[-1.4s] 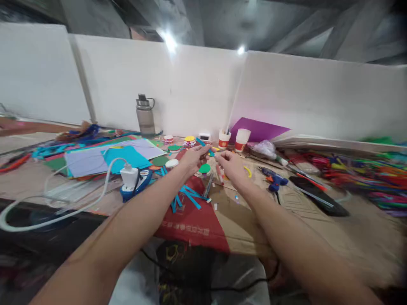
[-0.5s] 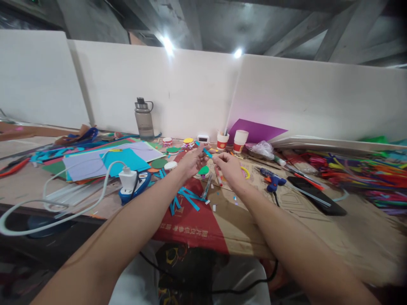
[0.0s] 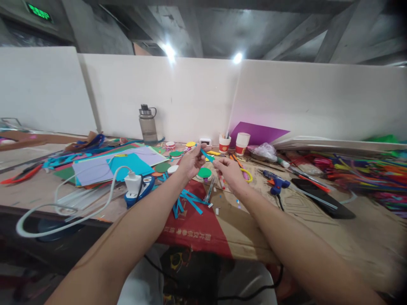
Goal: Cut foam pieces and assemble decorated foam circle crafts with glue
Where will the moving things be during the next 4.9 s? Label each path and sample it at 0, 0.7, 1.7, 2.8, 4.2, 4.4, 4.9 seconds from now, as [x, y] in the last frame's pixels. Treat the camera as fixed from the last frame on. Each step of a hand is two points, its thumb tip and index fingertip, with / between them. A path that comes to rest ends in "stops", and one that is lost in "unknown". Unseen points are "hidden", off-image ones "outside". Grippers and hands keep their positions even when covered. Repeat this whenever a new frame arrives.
blue foam strip: [207, 156] [206, 156] [208, 161] [202, 155] [195, 148] stops
scissors with red and yellow handles: [240, 166] [240, 166] [240, 166] [232, 154] [217, 165] stops
right hand: [213, 162]/[216, 167] [211, 163]/[214, 169] [211, 167]/[212, 171] [229, 161]/[227, 152] [213, 168]/[218, 176] stops

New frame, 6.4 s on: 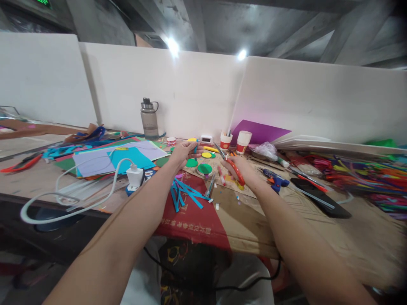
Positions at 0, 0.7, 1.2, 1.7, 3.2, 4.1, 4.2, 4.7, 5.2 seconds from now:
blue foam strip: [196, 148] [207, 158] [213, 165] [225, 156] [218, 154] [222, 159] [222, 159] [222, 158] [222, 156]
scissors with red and yellow handles: [228, 163] [230, 177] stops
left hand: [199, 141]/[199, 146] [213, 146]/[210, 150] [225, 156]/[220, 163] [223, 164]/[221, 168] [223, 156]/[220, 162] [225, 162]/[222, 170] [225, 161]/[222, 170] [225, 162]/[223, 166] [224, 161]/[223, 161]
right hand: [221, 163]/[224, 171] [230, 162]/[232, 164] [224, 153]/[224, 157] [233, 148]/[232, 151] [224, 154]/[223, 158] [225, 154]/[225, 158] stops

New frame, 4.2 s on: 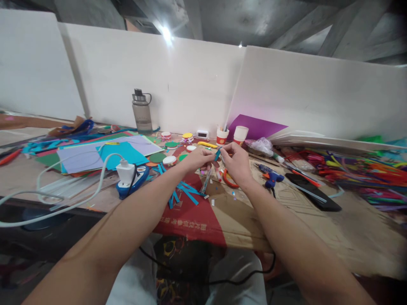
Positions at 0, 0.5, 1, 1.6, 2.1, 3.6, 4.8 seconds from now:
left hand: [222, 157]/[217, 166] [220, 158]/[219, 162] [220, 156]/[219, 157] [220, 159]/[221, 160] [220, 160]/[223, 159] [222, 157]/[222, 161] [217, 149]/[211, 151]
right hand: [222, 149]/[222, 153] [222, 149]/[221, 152] [223, 148]/[222, 151] [223, 149]/[222, 151] [222, 149]/[223, 151] [232, 141]/[229, 144] [215, 154]/[216, 159]

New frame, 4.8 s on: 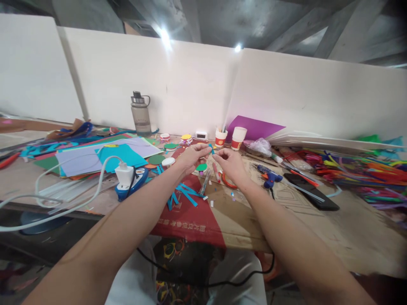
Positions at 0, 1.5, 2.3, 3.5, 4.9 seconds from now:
blue foam strip: [212, 150] [199, 146] [198, 146] [199, 145] hidden
scissors with red and yellow handles: [225, 174] [221, 157] [220, 162] [218, 164] [239, 143]
left hand: [215, 150]/[209, 152] [200, 145]/[200, 146] [200, 144]/[200, 145] [203, 145]/[200, 146] [217, 151]/[216, 153]
right hand: [214, 156]/[215, 160] [213, 160]/[217, 168] [212, 163]/[219, 178] [209, 164]/[212, 172] [221, 151]/[231, 142]

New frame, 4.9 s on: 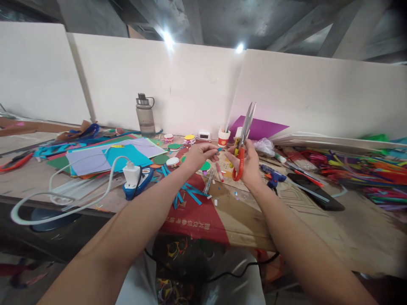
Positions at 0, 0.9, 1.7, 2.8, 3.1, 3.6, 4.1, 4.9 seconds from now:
scissors with red and yellow handles: [242, 142] [240, 144] [247, 145] [244, 145] [244, 145] [243, 145] [240, 144] [234, 147]
left hand: [221, 151]/[219, 153] [224, 159]/[225, 164] [229, 154]/[227, 157] [222, 149]/[224, 148] [221, 154]/[226, 151] [220, 154]/[225, 151] [218, 152]/[224, 152] [225, 162]/[219, 166]
right hand: [225, 151]/[235, 141] [226, 154]/[233, 144] [231, 150]/[235, 147] [225, 152]/[234, 148] [226, 151]/[233, 148] [227, 151]/[233, 148] [222, 156]/[229, 147] [221, 156]/[226, 144]

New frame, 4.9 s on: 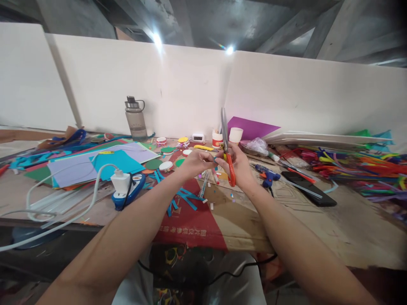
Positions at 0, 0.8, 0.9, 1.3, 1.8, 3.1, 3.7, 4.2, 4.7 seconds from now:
blue foam strip: hidden [218, 157] [216, 157] [196, 153] [194, 156] [192, 155] [208, 149] [214, 153] [215, 151]
scissors with red and yellow handles: [227, 149] [232, 148] [231, 148] [220, 161] [218, 165] [220, 163] [229, 149] [226, 149] [225, 151]
left hand: [219, 165]/[214, 169] [220, 160]/[217, 164] [217, 160]/[214, 163] [199, 151]/[198, 154] [199, 152]/[198, 154] [199, 149]/[194, 153] [210, 145]/[206, 147] [215, 148]/[210, 153] [218, 151]/[213, 155]
right hand: [214, 159]/[220, 146] [218, 155]/[224, 149] [218, 158]/[222, 149] [214, 167]/[214, 164] [209, 174]/[210, 172] [211, 169]/[217, 172] [213, 159]/[221, 145] [215, 153]/[219, 146] unknown

